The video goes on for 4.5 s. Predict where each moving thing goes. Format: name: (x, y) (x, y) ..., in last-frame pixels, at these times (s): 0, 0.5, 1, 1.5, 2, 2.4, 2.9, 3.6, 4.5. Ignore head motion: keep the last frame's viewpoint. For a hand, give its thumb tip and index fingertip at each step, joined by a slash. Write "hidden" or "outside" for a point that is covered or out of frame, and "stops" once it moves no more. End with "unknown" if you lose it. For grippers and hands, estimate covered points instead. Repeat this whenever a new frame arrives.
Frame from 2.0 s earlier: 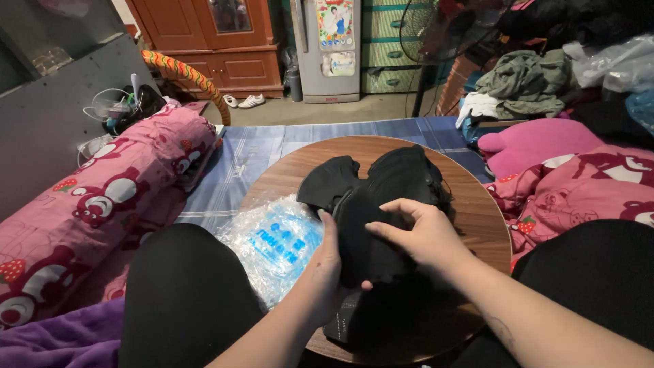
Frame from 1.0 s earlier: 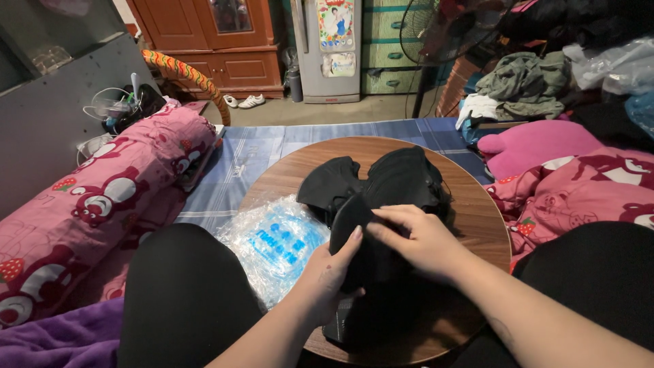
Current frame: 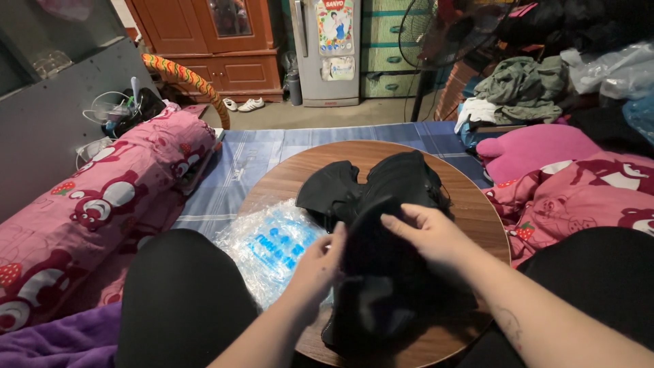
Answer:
stack of black face masks: (380, 245) (382, 243) (382, 245) (393, 256) (402, 263) (406, 223) (404, 245) (391, 231) (378, 260)
clear plastic bag with blue print: (276, 246) (277, 248) (281, 251) (347, 243) (357, 250) (367, 219) (353, 231) (338, 203) (359, 219)
left hand: (343, 223)/(356, 244) (287, 276)/(292, 271) (281, 285)/(292, 287) (352, 285)/(357, 276) (378, 299)/(375, 294) (364, 240)/(390, 277) (312, 211)/(346, 210) (330, 216)/(337, 198) (345, 231)/(356, 214)
right hand: (384, 219)/(376, 219) (384, 219)/(402, 233) (382, 223)/(392, 238) (386, 222)/(385, 234) (388, 235)/(389, 247) (412, 192)/(397, 197) (398, 213)/(392, 218) (389, 230)/(387, 217) (371, 252)/(367, 239)

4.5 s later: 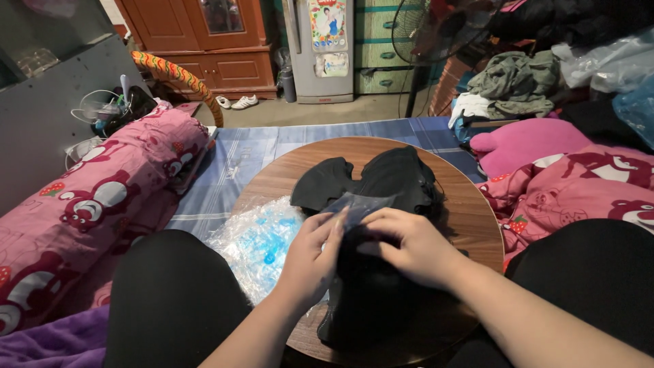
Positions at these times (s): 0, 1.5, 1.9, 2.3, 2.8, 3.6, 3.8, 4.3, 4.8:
stack of black face masks: (373, 256) (391, 254) (393, 248) (391, 252) (383, 226) (379, 226) (389, 227) (384, 244) (376, 240)
clear plastic bag with blue print: (353, 215) (347, 211) (348, 206) (352, 210) (365, 216) (371, 219) (385, 215) (392, 238) (390, 238)
left hand: (339, 227)/(351, 210) (365, 242)/(371, 229) (361, 235)/(368, 223) (371, 239)/(378, 227) (396, 256)/(404, 245) (407, 259)/(417, 248) (420, 269)/(416, 241) (324, 226)/(316, 253) (336, 217)/(349, 228)
right hand: (366, 248)/(361, 235) (384, 220)/(374, 226) (389, 213)/(379, 223) (380, 211)/(370, 218) (377, 227)/(375, 222) (389, 227)/(393, 232) (386, 219)/(396, 214) (388, 228)/(384, 223) (380, 237)/(372, 231)

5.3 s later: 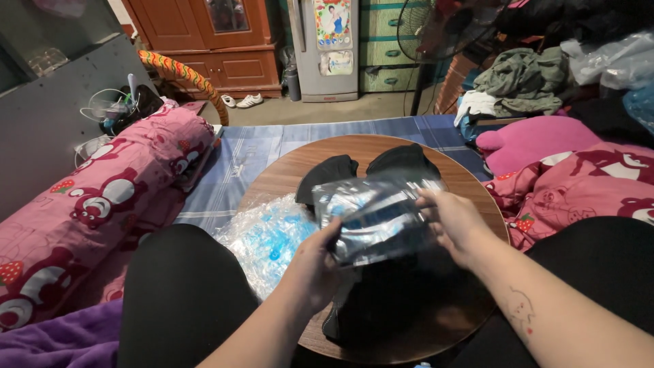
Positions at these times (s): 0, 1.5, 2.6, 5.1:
stack of black face masks: (372, 223) (363, 212) hidden hidden
clear plastic bag with blue print: (376, 220) (358, 208) hidden hidden
left hand: (341, 217)/(355, 222) (340, 211)/(348, 208) (343, 217)/(361, 228) (354, 229)/(369, 242)
right hand: (419, 190)/(418, 202) (382, 214)/(380, 210) unknown

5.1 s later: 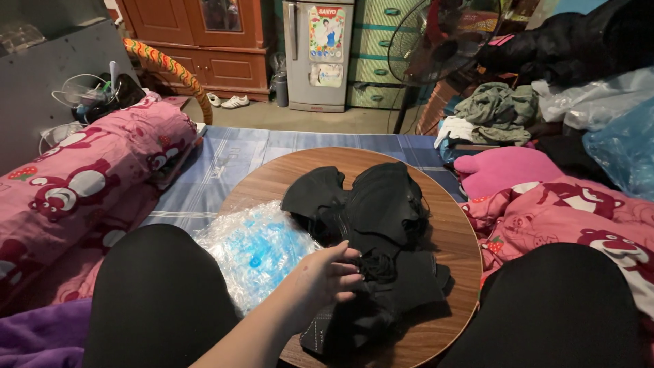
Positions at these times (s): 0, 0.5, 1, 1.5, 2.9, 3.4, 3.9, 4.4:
black face mask: (412, 279) (412, 279) (412, 279) (399, 279) (382, 281) (389, 272) (395, 266) (381, 258)
left hand: (345, 243)/(357, 256) (350, 250)/(360, 264) (344, 249)/(353, 259) (345, 256)/(349, 264) (342, 266)/(349, 283) (336, 271)/(345, 276) (332, 263)/(343, 271) (338, 230)/(362, 253)

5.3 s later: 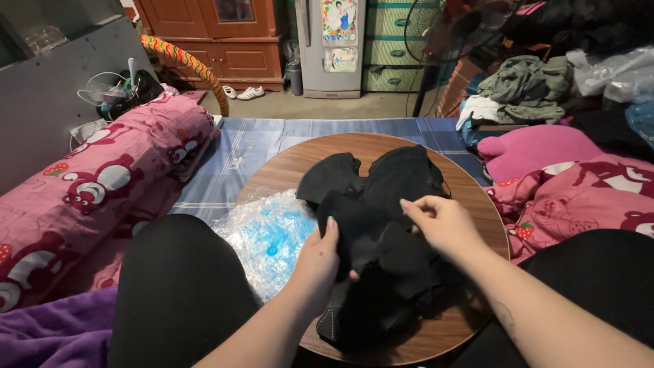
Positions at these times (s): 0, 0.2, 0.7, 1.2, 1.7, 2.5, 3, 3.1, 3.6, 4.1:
black face mask: (349, 227) (333, 226) (339, 227) (349, 234) (365, 246) (368, 244) (344, 228) (347, 228) (340, 229) (339, 230)
black face mask: (411, 256) (411, 259) (410, 243) (390, 228) (379, 240) (375, 242) (349, 228) (351, 228) (344, 229) (344, 230)
black face mask: hidden hidden hidden hidden hidden hidden (431, 272) (431, 272) (429, 263) (427, 256)
left hand: (331, 216)/(349, 226) (315, 216)/(333, 220) (321, 215)/(342, 224) (340, 215)/(368, 224) (333, 205)/(382, 221) (365, 228)/(381, 237) (326, 217)/(341, 220) (328, 218)/(342, 222) (324, 219)/(339, 222) (323, 221)/(338, 223)
right hand: (401, 207)/(406, 220) (397, 246)/(409, 222) (409, 220)/(420, 220) (403, 199)/(404, 191) (381, 219)/(377, 206) (378, 225)/(383, 218) (393, 226)/(412, 233) (398, 227)/(412, 232) (436, 267)/(459, 270) (435, 233)/(449, 236)

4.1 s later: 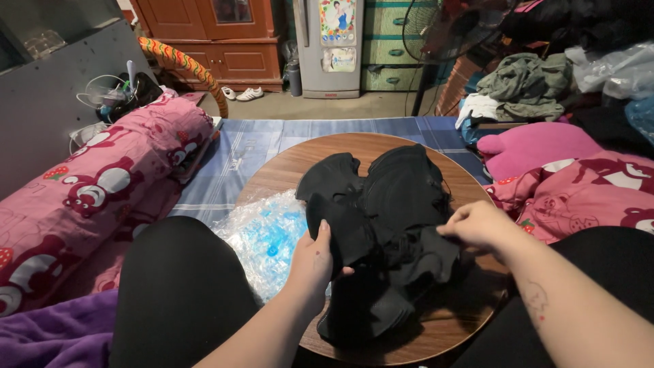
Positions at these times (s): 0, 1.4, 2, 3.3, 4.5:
black face mask: (339, 230) (343, 232) (351, 237) (372, 258) (350, 232)
black face mask: (343, 230) (346, 232) hidden (374, 258) (353, 232)
black face mask: (427, 256) (389, 232) (380, 237) (378, 258) (355, 234)
left hand: (323, 221)/(337, 223) (361, 230)/(366, 234) (321, 213)/(368, 222) (378, 236)/(385, 260) (330, 214)/(351, 240)
right hand: (435, 232)/(449, 235) (393, 206)/(393, 194) (387, 211)/(384, 204) (372, 234)/(362, 218) (426, 270)/(440, 261)

